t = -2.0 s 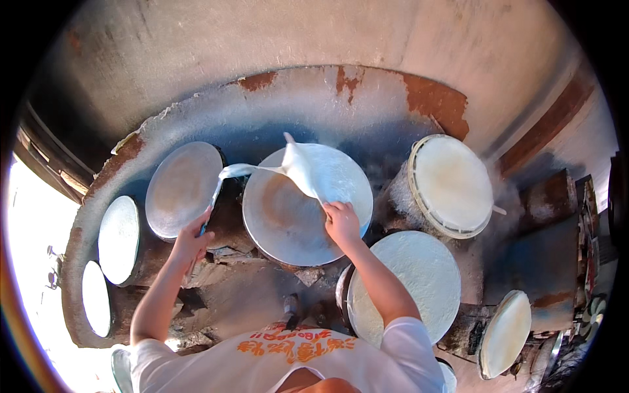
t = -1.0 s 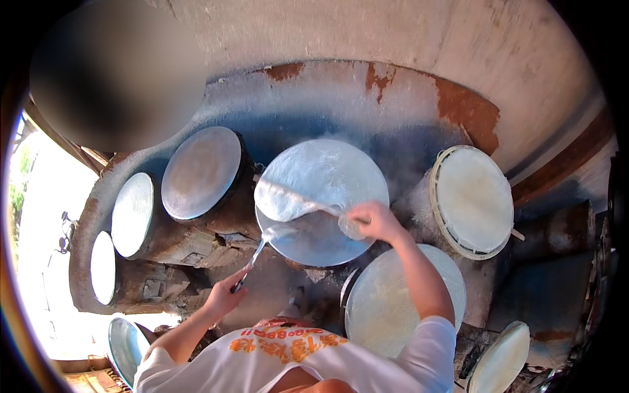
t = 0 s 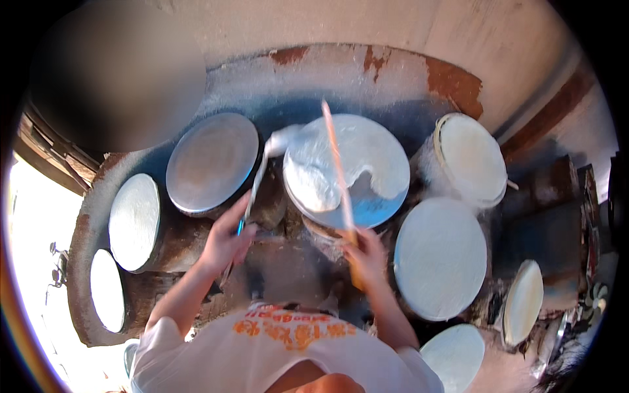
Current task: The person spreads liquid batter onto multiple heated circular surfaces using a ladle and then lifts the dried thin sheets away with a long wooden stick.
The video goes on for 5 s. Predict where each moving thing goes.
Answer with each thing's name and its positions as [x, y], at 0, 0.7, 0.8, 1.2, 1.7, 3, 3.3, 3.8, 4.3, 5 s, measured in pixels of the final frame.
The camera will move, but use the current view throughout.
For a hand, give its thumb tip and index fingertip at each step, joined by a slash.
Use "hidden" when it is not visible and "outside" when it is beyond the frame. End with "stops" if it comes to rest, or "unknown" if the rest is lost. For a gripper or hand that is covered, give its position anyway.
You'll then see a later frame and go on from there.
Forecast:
metal ladle: [258, 179] [224, 167] [226, 164] [266, 173] [322, 178] [338, 164] [324, 204] [211, 135] [220, 153] [205, 144]
long flat wooden stick: [341, 187] [323, 208] [302, 203] [339, 210] [367, 224] [387, 221] [324, 192] [370, 199] [256, 163] [245, 152]
left hand: [254, 234]/[250, 199] [214, 220]/[219, 182] [214, 220]/[221, 183] [251, 219]/[260, 184] [299, 220]/[308, 188] [339, 168]/[340, 162] [318, 203]/[312, 208] [205, 134]/[195, 149] [218, 156]/[214, 164] [206, 156]/[206, 143]
right hand: [342, 242]/[346, 227] [313, 223]/[320, 221] [292, 243]/[296, 238] [334, 240]/[338, 232] [366, 276]/[366, 271] [364, 266]/[372, 260] [320, 235]/[328, 223] [337, 236]/[345, 228] [252, 213]/[260, 196] [248, 198]/[249, 184]

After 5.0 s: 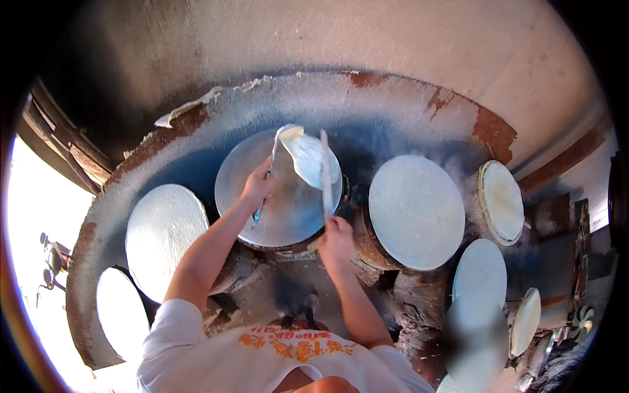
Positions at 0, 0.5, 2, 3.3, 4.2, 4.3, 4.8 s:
metal ladle: [272, 162] [237, 171] [249, 233] [205, 247] [217, 270] [217, 263] [266, 217]
long flat wooden stick: [326, 182] [297, 163] [294, 176] [283, 209] [327, 212] [296, 225] [351, 207]
left hand: [274, 178]/[270, 160] [244, 190]/[239, 172] [266, 277]/[250, 256] [230, 276]/[205, 253] [238, 284]/[224, 253] [237, 280]/[223, 249] [267, 236]/[265, 213]
right hand: [327, 233]/[329, 218] [319, 207]/[315, 193] [322, 170]/[311, 167] [315, 261]/[311, 248] [337, 242]/[334, 234] [319, 260]/[316, 249] [367, 251]/[367, 238]

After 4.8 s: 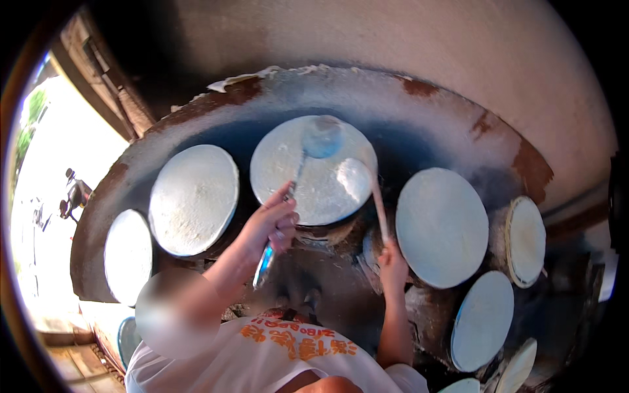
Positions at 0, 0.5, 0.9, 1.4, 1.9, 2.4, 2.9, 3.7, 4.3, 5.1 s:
metal ladle: [297, 180] [309, 179] [300, 212] [119, 268] [175, 347] [163, 340] stops
long flat wooden stick: [378, 204] [351, 198] [307, 205] [257, 212] [127, 274] [154, 217] [141, 203] [216, 129] [240, 137] [282, 129]
thin round pancake sheet: [128, 256] [128, 256] [128, 256] [128, 256] [128, 256] [133, 258] [119, 245] [190, 194] [194, 199] [191, 186]
left hand: [292, 204]/[296, 184] [310, 174]/[304, 183] [298, 210]/[292, 224] [127, 300]/[137, 322] [168, 341]/[172, 343] [141, 301]/[136, 293] [99, 269]/[96, 269] [184, 252]/[184, 245] [195, 250]/[194, 245] [178, 227]/[175, 220]
right hand: [384, 252]/[387, 239] [379, 254]/[379, 241] [338, 245]/[342, 231] [325, 265]/[321, 253] [168, 303]/[167, 296] [186, 259]/[187, 252] [169, 254]/[171, 251] [219, 192]/[228, 190] [245, 197]/[256, 198] [285, 189]/[295, 189]

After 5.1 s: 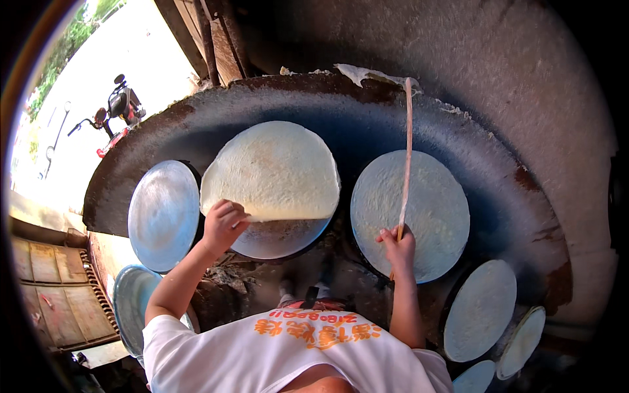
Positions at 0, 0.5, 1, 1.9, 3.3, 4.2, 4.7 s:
metal ladle: [172, 307] [172, 307] [172, 307] [172, 307] [172, 307] [166, 324] [175, 305]
long flat wooden stick: [407, 167] [399, 135] [400, 90] outside [474, 363] [165, 301] [185, 316]
thin round pancake sheet: [272, 174] [281, 146] [303, 110] outside hidden hidden hidden
left hand: [247, 224]/[247, 218] [240, 133]/[234, 127] [253, 97]/[247, 83] outside [311, 382]/[306, 367] [176, 330]/[173, 323] [182, 306]/[181, 302]
right hand: [383, 232]/[393, 237] [371, 203]/[384, 206] [362, 167]/[378, 147] outside [434, 386]/[429, 386] [179, 307]/[178, 301] [197, 326]/[193, 316]

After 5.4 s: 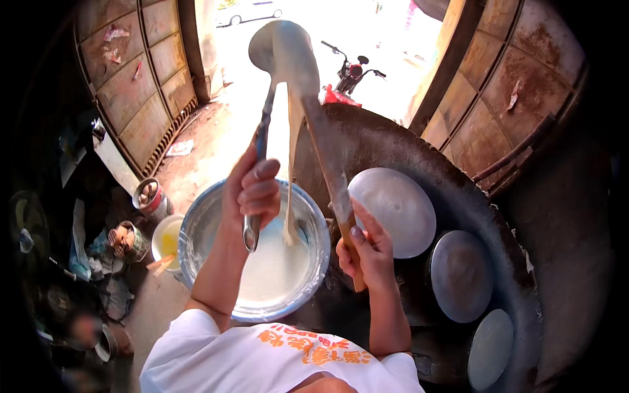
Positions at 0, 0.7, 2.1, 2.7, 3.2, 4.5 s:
metal ladle: [265, 123] [283, 211] [496, 278] [485, 259] [485, 250] [494, 263]
long flat wooden stick: [332, 182] [316, 257] [481, 307] [478, 301] [486, 286] [466, 271]
left hand: [252, 146]/[248, 173] [267, 224]/[258, 234] [462, 271]/[475, 271] [452, 260]/[466, 254] [453, 255]/[459, 248] [456, 284]/[446, 257]
right hand: [351, 232]/[348, 202] [324, 299]/[319, 285] [453, 322]/[465, 318] [454, 317]/[463, 312] [466, 311]/[473, 305] [473, 303]/[473, 296]

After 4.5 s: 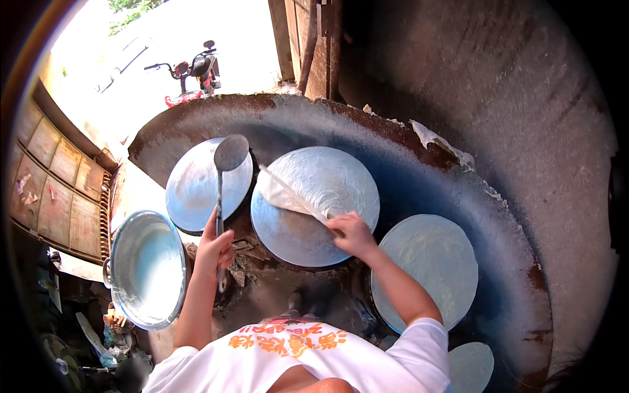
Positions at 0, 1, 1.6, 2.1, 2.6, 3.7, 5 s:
metal ladle: [220, 196] [236, 242] [210, 201] [185, 222] [243, 232] [231, 262] [210, 166]
long flat wooden stick: [298, 198] [306, 214] [259, 219] [317, 244] [316, 258] [302, 272] [245, 181]
left hand: [232, 235]/[218, 209] [242, 285]/[232, 257] [206, 248]/[209, 216] [179, 268]/[187, 232] [230, 273]/[241, 239] [224, 256]/[210, 266] [209, 178]/[213, 167]
right hand: [341, 230]/[333, 222] [364, 236]/[352, 227] [267, 255]/[272, 246] [295, 262]/[303, 256] [324, 297]/[334, 289] [294, 294]/[306, 287] [235, 216]/[238, 204]

